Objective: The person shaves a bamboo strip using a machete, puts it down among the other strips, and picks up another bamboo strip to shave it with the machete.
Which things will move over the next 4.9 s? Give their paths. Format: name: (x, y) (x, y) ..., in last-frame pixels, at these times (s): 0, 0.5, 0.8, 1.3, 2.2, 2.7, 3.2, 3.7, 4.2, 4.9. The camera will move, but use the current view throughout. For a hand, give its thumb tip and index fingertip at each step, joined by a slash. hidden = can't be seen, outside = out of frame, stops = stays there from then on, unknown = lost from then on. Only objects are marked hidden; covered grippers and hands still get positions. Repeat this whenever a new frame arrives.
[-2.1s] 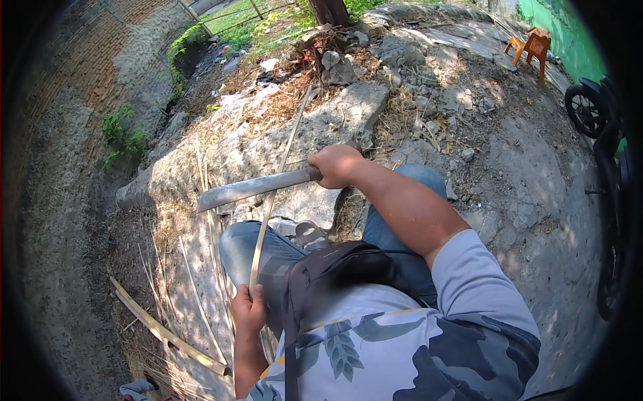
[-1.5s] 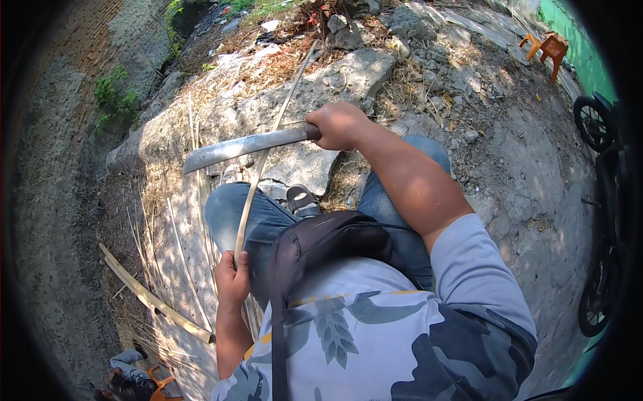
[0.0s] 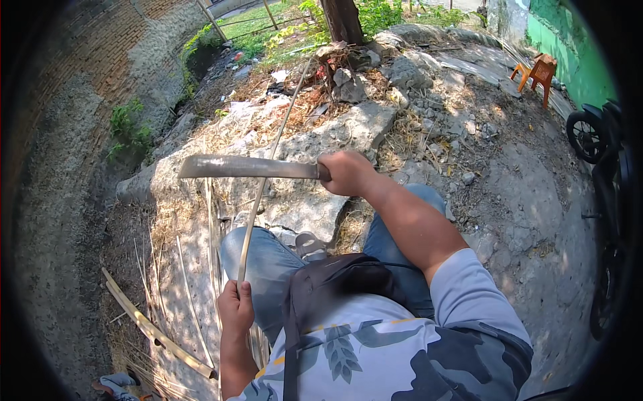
machete: (266, 167) (293, 125) (269, 208) (290, 129) (267, 221) (279, 148) (269, 200) (267, 214) (271, 197) (269, 194)
long thin bamboo strip: (263, 180) (277, 180) (278, 179) (267, 178) (275, 172) (272, 176) (274, 182) (274, 181) (278, 181) (274, 185)
left hand: (246, 282)/(245, 291) (247, 292)/(243, 300) (254, 280)/(249, 287) (245, 288)/(241, 298) (271, 283)/(255, 294) (268, 293)/(253, 303) (269, 295)/(255, 305) (271, 290)/(258, 299) (272, 293)/(259, 301) (272, 295)/(261, 303)
right hand: (325, 179)/(325, 171) (337, 159)/(340, 154) (325, 196)/(322, 187) (334, 161)/(341, 154) (320, 201)/(316, 196) (334, 173)/(332, 165) (330, 190)/(325, 182) (323, 197)/(319, 191) (330, 188)/(327, 183) (328, 193)/(324, 187)

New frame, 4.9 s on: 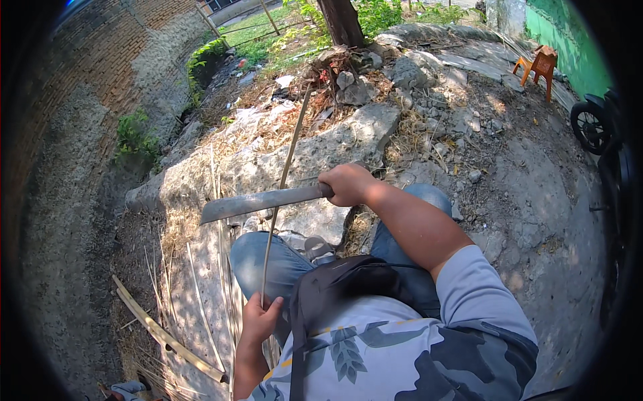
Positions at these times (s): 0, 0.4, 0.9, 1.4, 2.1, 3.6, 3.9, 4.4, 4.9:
machete: (275, 198) (277, 198) (279, 200) (281, 198) (283, 177) (285, 161) (280, 170) (279, 202) (277, 199)
right hand: (334, 196)/(329, 190) (334, 195)/(330, 189) (335, 198)/(330, 191) (332, 197)/(329, 192) (341, 183)/(339, 177) (342, 178)/(341, 170) (335, 184)/(334, 177) (334, 189)/(332, 183) (335, 193)/(330, 186)

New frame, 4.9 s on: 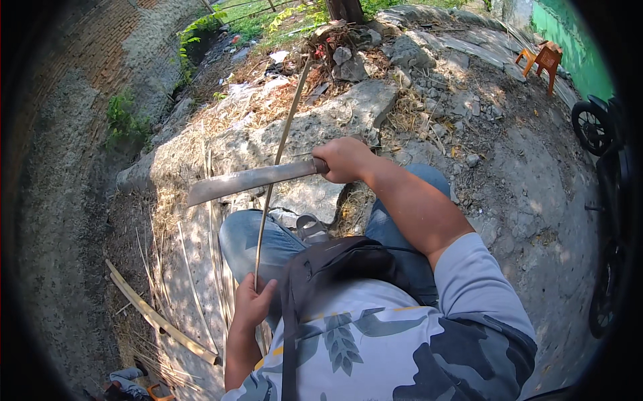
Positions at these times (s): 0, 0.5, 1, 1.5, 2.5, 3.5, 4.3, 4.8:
machete: (267, 175) (269, 185) (272, 185) (271, 186) (271, 185) (269, 190) (289, 107) (268, 197)
left hand: (275, 282)/(263, 289) (275, 282)/(265, 287) (275, 281)/(264, 287) (276, 281)/(269, 283) (273, 281)/(266, 283) (270, 278)/(260, 287) (262, 284)/(249, 292) (268, 285)/(252, 291)
right hand: (328, 170)/(323, 162) (330, 173)/(322, 166) (331, 172)/(325, 166) (329, 175)/(323, 169) (326, 178)/(320, 172) (327, 177)/(321, 171) (336, 142)/(339, 136) (322, 175)/(322, 169)

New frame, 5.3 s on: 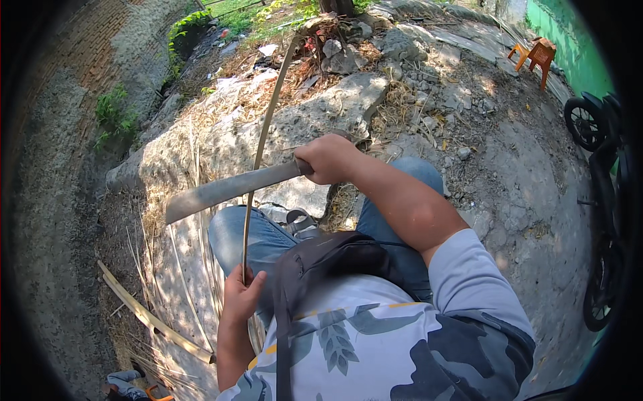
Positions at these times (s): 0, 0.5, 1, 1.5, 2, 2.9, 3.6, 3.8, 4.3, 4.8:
machete: (251, 180) (265, 121) (257, 188) (257, 176) (262, 125) (261, 130) (262, 141) (259, 162) (262, 190) (263, 190)
long thin bamboo strip: (259, 153) (256, 158) (258, 157) (259, 152) (258, 157) (263, 157) (277, 161) (274, 160) (279, 165) (279, 166)
right hand: (308, 171)/(309, 165) (320, 143)/(325, 135) (314, 162)/(314, 157) (316, 169)/(311, 160) (324, 146)/(322, 136) (318, 150)/(319, 140) (325, 150)/(321, 142) (319, 162)/(315, 153) (317, 172)/(311, 165) (318, 173)/(311, 168)

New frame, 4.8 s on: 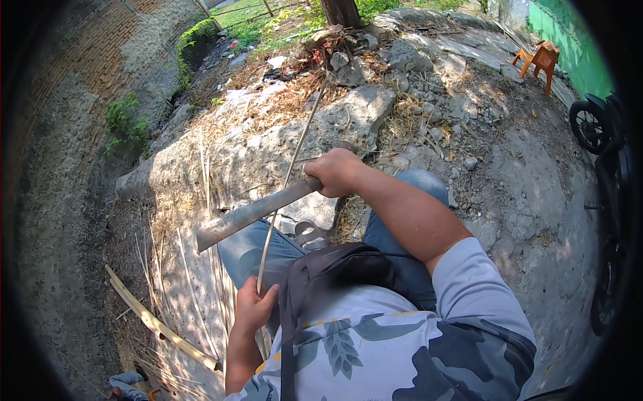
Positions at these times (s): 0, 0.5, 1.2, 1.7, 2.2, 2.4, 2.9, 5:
machete: (271, 203) (271, 204) (269, 202) (268, 201) (272, 180) (274, 208) (266, 169) (271, 190)

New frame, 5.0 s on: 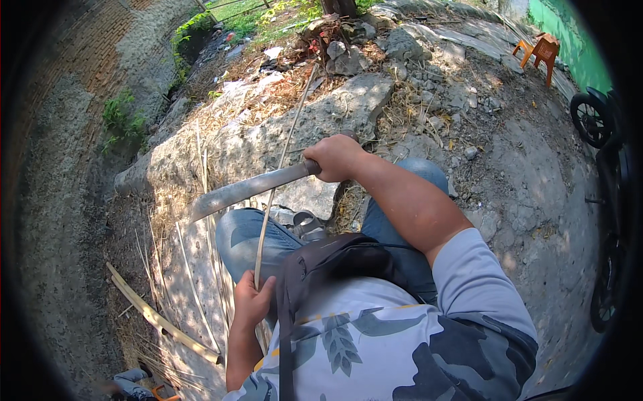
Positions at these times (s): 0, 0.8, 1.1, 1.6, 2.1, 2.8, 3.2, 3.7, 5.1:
machete: (267, 180) (265, 176) (264, 194) (267, 171) (269, 174) (263, 169) (263, 196) (268, 141) (268, 126)
long thin bamboo strip: (280, 164) (282, 159) (282, 164) (280, 159) (280, 161) (266, 153) (274, 158) (274, 161) (271, 162)
left hand: (273, 278)/(263, 282) (274, 277)/(265, 281) (273, 278)/(264, 282) (273, 278)/(263, 280) (267, 280)/(259, 285) (255, 273)/(254, 280) (260, 270)/(257, 275) (257, 273)/(254, 278) (254, 275)/(253, 280)
right hand: (323, 171)/(316, 165) (322, 167)/(318, 159) (319, 174)/(316, 169) (325, 165)/(320, 157) (323, 160)/(321, 154) (321, 161)/(319, 155) (317, 173)/(313, 167) (324, 148)/(327, 142) (324, 146)/(325, 138)

